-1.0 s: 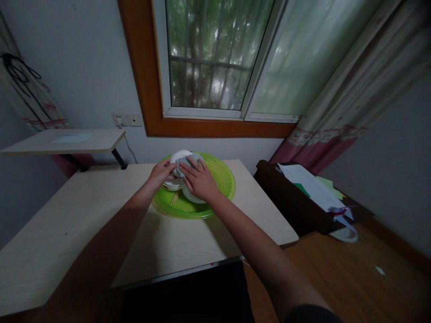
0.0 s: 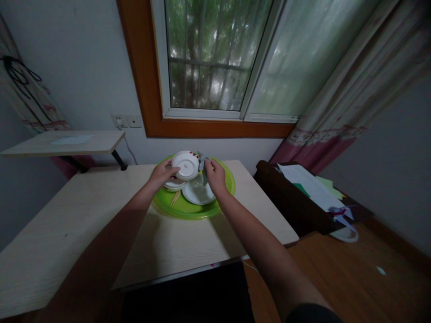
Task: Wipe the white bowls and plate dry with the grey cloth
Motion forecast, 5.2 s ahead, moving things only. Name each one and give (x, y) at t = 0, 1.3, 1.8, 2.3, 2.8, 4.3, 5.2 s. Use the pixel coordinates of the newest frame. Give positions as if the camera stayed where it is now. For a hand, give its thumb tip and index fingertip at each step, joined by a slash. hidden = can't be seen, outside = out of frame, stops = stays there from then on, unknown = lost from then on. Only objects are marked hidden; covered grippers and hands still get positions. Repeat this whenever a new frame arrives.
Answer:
grey cloth: (204, 165) (196, 159) (202, 165) (202, 163) (204, 164) (209, 155) (198, 157)
left hand: (180, 168)/(178, 161) (183, 171)/(179, 160) (179, 166)/(175, 159) (183, 169)/(182, 158) (181, 166)/(182, 160) (188, 169)/(184, 154) (187, 172)/(183, 155)
right hand: (207, 161)/(203, 164) (189, 172)/(185, 156) (193, 166)/(198, 156) (196, 164)/(201, 155) (200, 163)/(200, 155) (206, 155)/(203, 152) (196, 165)/(193, 153)

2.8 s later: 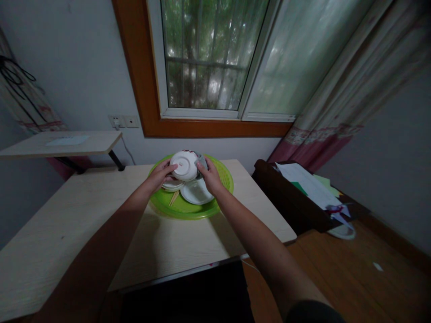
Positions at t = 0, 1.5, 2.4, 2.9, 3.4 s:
grey cloth: (202, 163) (206, 155) (195, 157) (197, 158) (198, 155)
left hand: (178, 166)/(179, 160) (186, 169)/(181, 154) stops
right hand: (197, 163)/(197, 155) (203, 155)/(200, 152) (193, 165)/(190, 152) (198, 163)/(193, 153) (191, 170)/(185, 156)

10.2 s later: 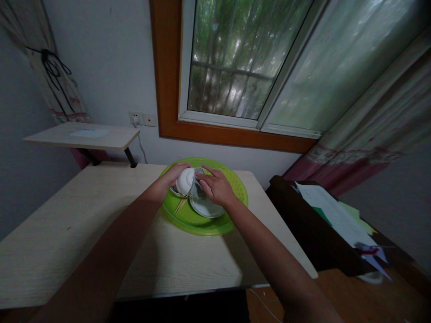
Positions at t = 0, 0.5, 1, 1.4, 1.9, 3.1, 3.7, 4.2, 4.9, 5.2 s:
white bowl with red pattern: (187, 180) (187, 180) (187, 178) (189, 175) (193, 182) (195, 171) (204, 167) (203, 164) (201, 158) (200, 159)
grey cloth: (199, 179) (198, 184) (191, 179) (198, 176) (199, 173) (210, 177) (220, 166) (214, 165) (216, 170) (210, 163)
left hand: (192, 166)/(191, 167) (192, 167)/(191, 167) (189, 165)/(187, 163) (189, 160)/(187, 161) (197, 163)/(195, 163) (188, 152)/(187, 154) (201, 172)/(199, 158) (200, 174)/(196, 157) (196, 166)/(190, 152) (196, 169)/(192, 153)
right hand: (200, 183)/(195, 178) (201, 183)/(196, 176) (195, 190)/(189, 175) (203, 178)/(199, 174) (202, 176)/(197, 170) (202, 176)/(204, 168) (211, 171)/(219, 157) (212, 172)/(216, 156) (217, 169)/(214, 160) (212, 174)/(212, 157)

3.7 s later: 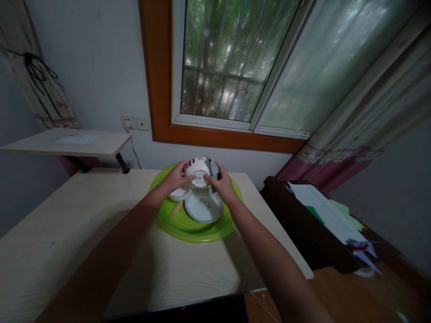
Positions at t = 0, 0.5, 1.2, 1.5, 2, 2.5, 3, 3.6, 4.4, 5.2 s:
white bowl with red pattern: (198, 171) (196, 168) (194, 162) (194, 163) (195, 167) (194, 169) (193, 160) (200, 167) (197, 169) (196, 165)
grey cloth: (213, 170) (208, 169) (210, 174) (204, 167) (206, 166) (202, 170) (203, 174) (213, 171) (206, 170) (211, 168)
left hand: (195, 177)/(192, 162) (194, 178)/(190, 161) (190, 171)/(183, 156) (190, 173)/(185, 157) (193, 178)/(190, 160) (194, 180)/(192, 163) (188, 168)/(181, 156) (193, 177)/(188, 159) (195, 180)/(192, 163) (193, 174)/(186, 159)
right hand: (205, 175)/(213, 161) (206, 176)/(209, 160) (211, 173)/(208, 163) (206, 178)/(205, 160) (208, 176)/(208, 159) (203, 179)/(202, 162) (207, 173)/(206, 163) (205, 174)/(214, 160) (206, 180)/(207, 160) (210, 172)/(210, 159)

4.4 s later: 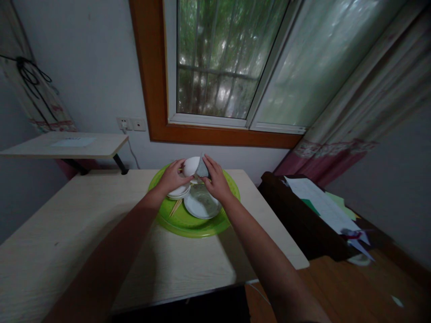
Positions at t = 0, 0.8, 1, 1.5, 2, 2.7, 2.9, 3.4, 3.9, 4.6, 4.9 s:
right hand: (203, 177)/(203, 158) (206, 170)/(206, 156) (197, 176)/(200, 157) (208, 167)/(206, 158) (198, 175)/(195, 159) (199, 173)/(208, 159) (201, 173)/(208, 160) (203, 173)/(206, 159) (195, 181)/(192, 164) (198, 179)/(193, 163) (204, 171)/(203, 158)

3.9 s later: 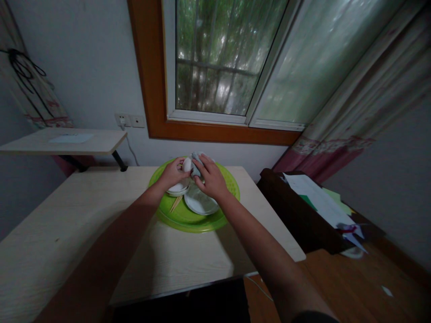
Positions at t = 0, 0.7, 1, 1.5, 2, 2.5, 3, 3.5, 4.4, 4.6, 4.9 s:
grey cloth: (197, 164) (198, 164) (206, 161) (207, 164) (195, 164) (198, 164) (199, 164) (201, 169) (214, 166) (213, 167) (210, 167)
left hand: (191, 173)/(188, 161) (190, 170)/(186, 160) (191, 172)/(187, 160) (187, 166)/(184, 158) (186, 164)/(184, 158) (184, 162)/(181, 157) (184, 162)/(181, 158) (183, 162)/(180, 158) (193, 174)/(189, 157) stops
right hand: (195, 177)/(192, 160) (198, 175)/(194, 159) (204, 167)/(203, 154) (206, 168)/(203, 156) (196, 177)/(190, 165) (199, 174)/(194, 163) (199, 174)/(195, 164) (203, 170)/(199, 162) (201, 169)/(215, 153) (200, 171)/(212, 153) (198, 173)/(210, 153)

